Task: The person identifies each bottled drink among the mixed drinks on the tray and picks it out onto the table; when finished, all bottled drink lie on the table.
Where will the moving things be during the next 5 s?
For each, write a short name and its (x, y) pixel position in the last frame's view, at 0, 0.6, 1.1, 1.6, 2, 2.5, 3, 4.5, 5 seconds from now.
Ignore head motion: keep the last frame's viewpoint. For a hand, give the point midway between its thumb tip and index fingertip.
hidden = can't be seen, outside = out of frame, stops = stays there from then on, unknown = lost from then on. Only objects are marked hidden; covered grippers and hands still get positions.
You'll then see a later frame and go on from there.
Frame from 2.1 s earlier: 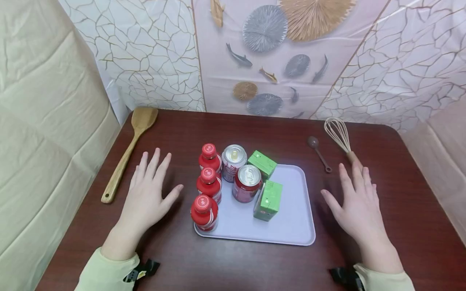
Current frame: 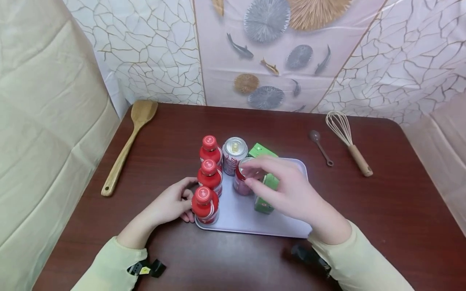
red drink bottle: (205, 205) (205, 205) (205, 206) (206, 208) (214, 210) (240, 215) (269, 223) (317, 156) (313, 156)
right hand: (248, 178) (209, 193) (205, 200) (206, 204) (215, 206) (243, 210) (277, 218) (340, 145) (339, 144)

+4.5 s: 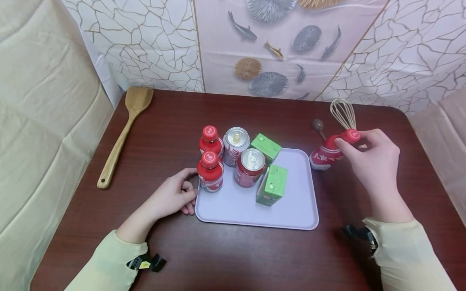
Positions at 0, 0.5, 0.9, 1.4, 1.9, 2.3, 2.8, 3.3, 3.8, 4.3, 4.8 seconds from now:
red drink bottle: (210, 171) (210, 171) (210, 171) (210, 171) (210, 171) (210, 171) (209, 173) (213, 181) (226, 194) (244, 206) (259, 207)
right hand: (348, 137) (346, 136) (361, 127) (324, 134) (271, 141) (232, 155) (213, 165) (215, 174) (229, 187) (246, 200) (263, 203)

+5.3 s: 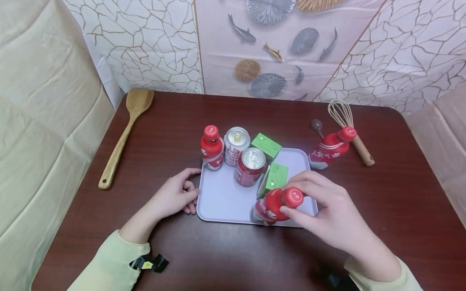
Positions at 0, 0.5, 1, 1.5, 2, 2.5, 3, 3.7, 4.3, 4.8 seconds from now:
red drink bottle: (277, 205) (320, 196) (342, 177) (340, 173) (337, 172) stops
right hand: (286, 202) (335, 189) (358, 168) (355, 163) (353, 161) (354, 160) (354, 161) (349, 142) (249, 140) (216, 135)

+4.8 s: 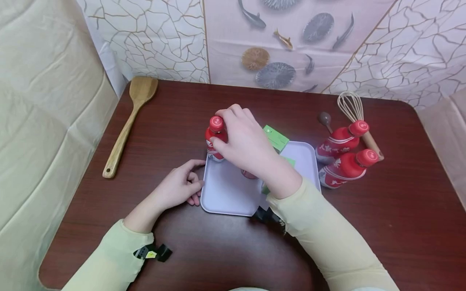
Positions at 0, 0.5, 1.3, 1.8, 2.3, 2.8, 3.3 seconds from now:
red drink bottle: (215, 138) (214, 141) (221, 166) (222, 173) (245, 191) (315, 202) (357, 196)
right hand: (222, 127) (220, 133) (222, 159) (226, 168) (253, 184) (331, 191) (377, 185)

